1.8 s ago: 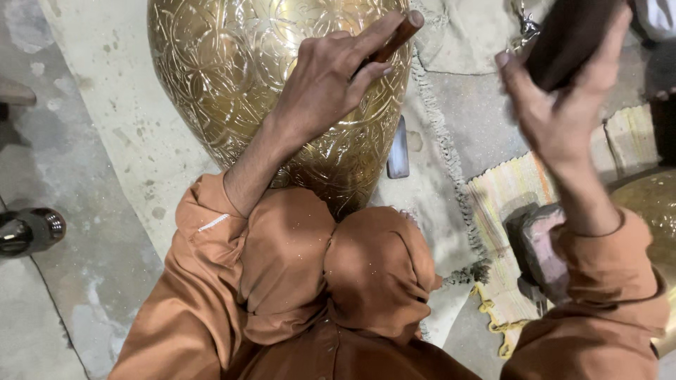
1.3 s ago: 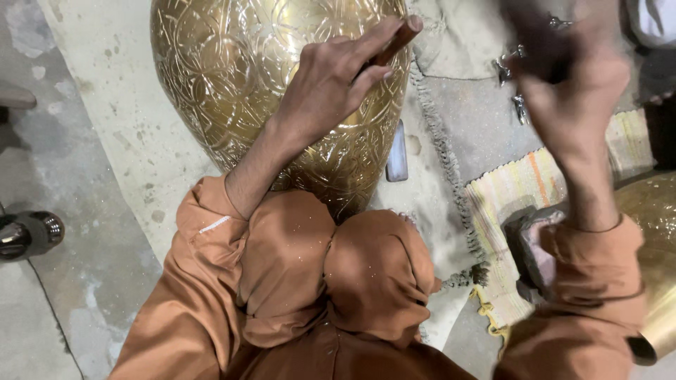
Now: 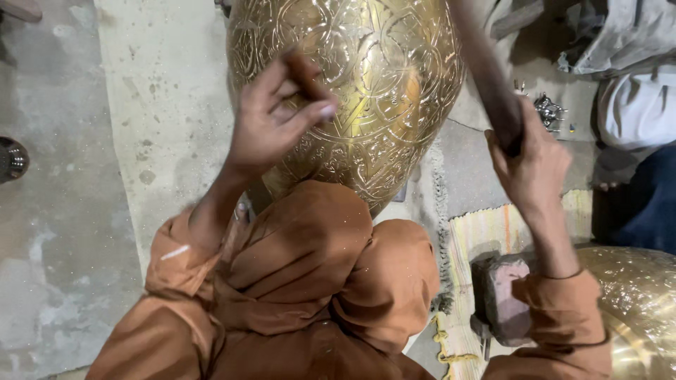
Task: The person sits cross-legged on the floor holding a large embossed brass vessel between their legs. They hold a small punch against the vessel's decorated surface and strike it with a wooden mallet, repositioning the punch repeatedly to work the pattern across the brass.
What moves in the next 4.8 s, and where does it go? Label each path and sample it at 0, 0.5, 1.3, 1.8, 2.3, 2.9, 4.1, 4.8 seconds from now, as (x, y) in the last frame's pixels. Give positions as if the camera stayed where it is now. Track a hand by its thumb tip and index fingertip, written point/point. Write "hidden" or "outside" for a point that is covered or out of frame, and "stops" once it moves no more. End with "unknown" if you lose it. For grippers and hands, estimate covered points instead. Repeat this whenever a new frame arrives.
small wooden-handled punch: (306, 78) (397, 67) (402, 67) (420, 89) (421, 99) (423, 91) (422, 100) (400, 55)
dark wooden stick mallet: (488, 76) (482, 70) (546, 69) (486, 93) (493, 101) (468, 100) (484, 99) (488, 95)
left hand: (326, 102)/(319, 71) (384, 95)/(420, 48) (386, 98)/(420, 53) (394, 110)/(448, 76) (392, 116)/(438, 93) (393, 114)/(446, 81) (393, 125)/(451, 90) (384, 93)/(426, 34)
right hand: (491, 135)/(519, 102) (524, 114)/(544, 87) (501, 123)/(536, 89) (490, 146)/(525, 125) (479, 145)/(530, 135) (477, 150)/(513, 126) (494, 142)/(546, 122) (481, 147)/(514, 121)

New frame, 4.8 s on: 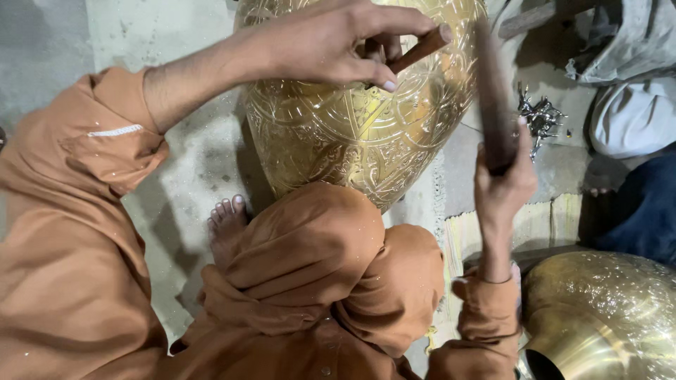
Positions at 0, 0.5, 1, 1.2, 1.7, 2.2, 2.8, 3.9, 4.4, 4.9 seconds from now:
small wooden-handled punch: (415, 54) (418, 65) (428, 66) (421, 51) (356, 50) (357, 61) (346, 62) (342, 66) (342, 66) (389, 67)
dark wooden stick mallet: (493, 97) (602, 107) (533, 65) (541, 62) (529, 20) (468, 13) (403, 5) hidden hidden (481, 30)
left hand: (396, 92)/(444, 34) (398, 95)/(435, 47) (402, 94)/(447, 50) (401, 76)/(440, 36) (376, 70)/(364, 36) (372, 71)/(368, 65) (371, 72)/(358, 69) (364, 78)/(356, 69) (369, 78)/(351, 57) (400, 89)/(404, 41)
right hand: (482, 149)/(518, 125) (548, 109)/(633, 70) (553, 120)/(595, 76) (538, 113)/(593, 72) (563, 64)/(577, 17) (534, 40)/(545, 9) (530, 38)/(543, 15) (519, 39)/(524, 9) (532, 26)/(537, 7) (566, 68)/(575, 28)

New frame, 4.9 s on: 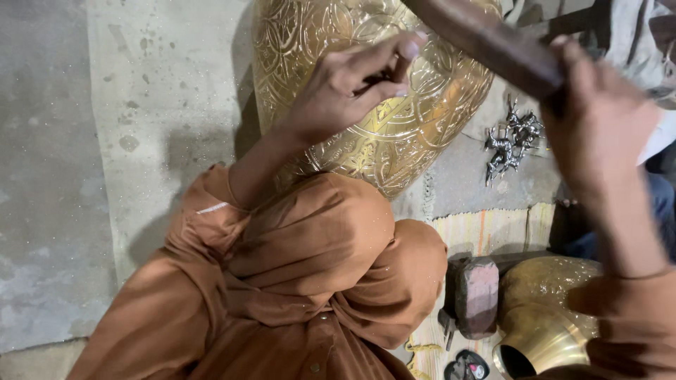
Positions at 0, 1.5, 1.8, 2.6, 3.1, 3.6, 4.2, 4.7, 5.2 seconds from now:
small wooden-handled punch: (401, 65) (415, 58) (418, 56) (403, 75) (405, 79) (417, 88) (420, 91) (413, 78) (414, 78)
dark wooden stick mallet: (486, 40) (503, 36) (587, 46) (463, 49) (591, 59) (608, 125) (518, 81) (469, 59) (605, 83)
left hand: (408, 88)/(420, 42) (409, 83)/(432, 29) (410, 78)/(434, 29) (400, 101)/(407, 57) (403, 97)/(412, 58) (399, 104)/(435, 73) (403, 106)/(439, 80) (396, 101)/(425, 56) (398, 101)/(429, 61)
right hand: (560, 83)/(572, 47) (557, 64)/(583, 34) (562, 83)/(592, 46) (537, 80)/(567, 35) (547, 98)/(577, 52) (566, 106)/(631, 88) (523, 126)/(565, 96) (533, 105)/(536, 78) (542, 100)/(584, 55)

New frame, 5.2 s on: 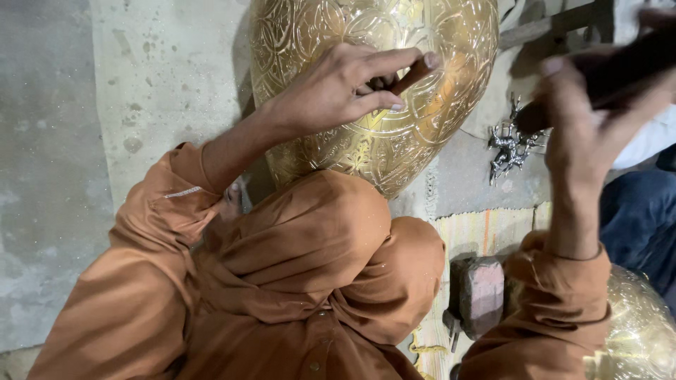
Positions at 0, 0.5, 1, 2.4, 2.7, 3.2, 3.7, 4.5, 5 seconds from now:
small wooden-handled punch: (412, 76) (409, 77) (383, 61) (392, 68) (396, 73) (404, 78) (406, 62) (405, 61) (379, 57)
dark wooden stick mallet: (607, 76) (602, 59) (479, 63) (464, 46) (594, 53) (548, 92) (513, 65) (596, 60) (463, 45)
left hand: (397, 99)/(426, 58) (397, 99)/(424, 61) (375, 82)/(403, 30) (380, 90)/(408, 48) (386, 91)/(414, 55) (382, 101)/(410, 76) (396, 83)/(428, 48) (393, 86)/(416, 54) (379, 80)/(394, 26)
right hand: (543, 95)/(584, 48) (539, 99)/(558, 65) (532, 112)/(549, 78) (510, 93)/(549, 57) (511, 99)/(551, 65) (521, 116)/(558, 78) (535, 104)/(552, 65) (545, 82)/(587, 38) (542, 77)/(544, 39)

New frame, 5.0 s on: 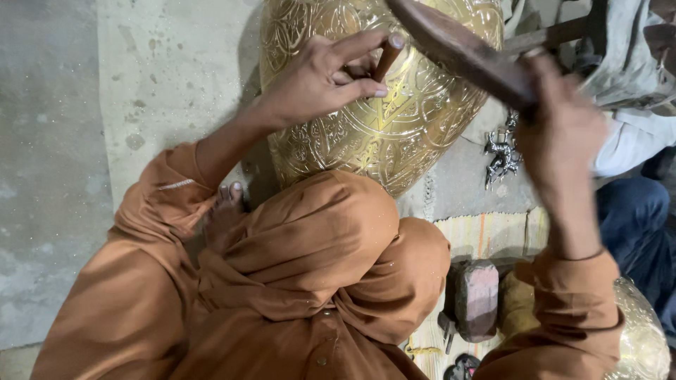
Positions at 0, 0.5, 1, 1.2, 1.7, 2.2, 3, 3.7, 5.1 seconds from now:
small wooden-handled punch: (384, 61) (398, 78) (385, 59) (388, 61) (396, 69) (390, 61) (389, 63) (385, 73) (334, 19)
dark wooden stick mallet: (465, 53) (480, 61) (507, 28) (605, 37) (467, 43) (602, 51) (490, 34) (478, 39) (466, 158)
large embossed brass vessel: (378, 79) (378, 79) (378, 79) (378, 79) (378, 79) (378, 79) (378, 79) (378, 79) (390, 93)
left hand: (383, 84)/(400, 32) (385, 99)/(413, 66) (387, 86)/(393, 32) (385, 89)/(392, 35) (387, 89)/(409, 52) (385, 89)/(396, 36) (385, 90)/(396, 38) (383, 98)/(390, 51) outside
right hand: (540, 86)/(544, 50) (522, 97)/(567, 53) (563, 69)/(573, 54) (545, 69)/(566, 58) (548, 83)/(563, 62) (530, 73)/(558, 48) (535, 64)/(563, 26) (529, 75)/(560, 45) (414, 177)/(432, 160)

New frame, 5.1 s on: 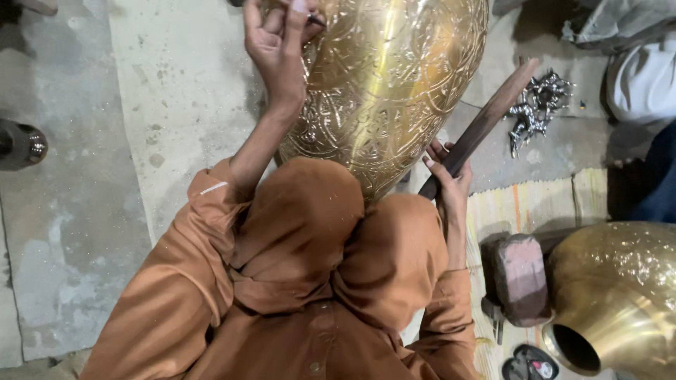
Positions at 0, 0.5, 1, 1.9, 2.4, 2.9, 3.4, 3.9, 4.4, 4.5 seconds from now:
small wooden-handled punch: (300, 11) (316, 21) (348, 26) (307, 30) (427, 9) (483, 33) stops
dark wooden stick mallet: (481, 127) (475, 144) (481, 119) (469, 128) (499, 121) (566, 107) (654, 76) (630, 66) (519, 63) (622, 70)
large embossed brass vessel: (375, 72) (384, 62) (382, 97) (384, 62) (375, 56) stops
left hand: outside (338, 39)/(319, 4) (343, 10)/outside (327, 45)/(312, 16) (425, 55)/(429, 2) (470, 56)/(501, 3) (468, 53)/outside (473, 54)/(502, 3) (469, 55)/(496, 11) (468, 55)/(494, 10)
right hand: (428, 157)/(446, 137) (429, 175)/(445, 157) (431, 157)/(451, 139) (422, 165)/(439, 151) (470, 175)/(479, 155) (508, 153)/(527, 130) (601, 100)/(670, 57) (588, 89)/(643, 46) (552, 109)/(570, 68) (585, 94)/(644, 51)

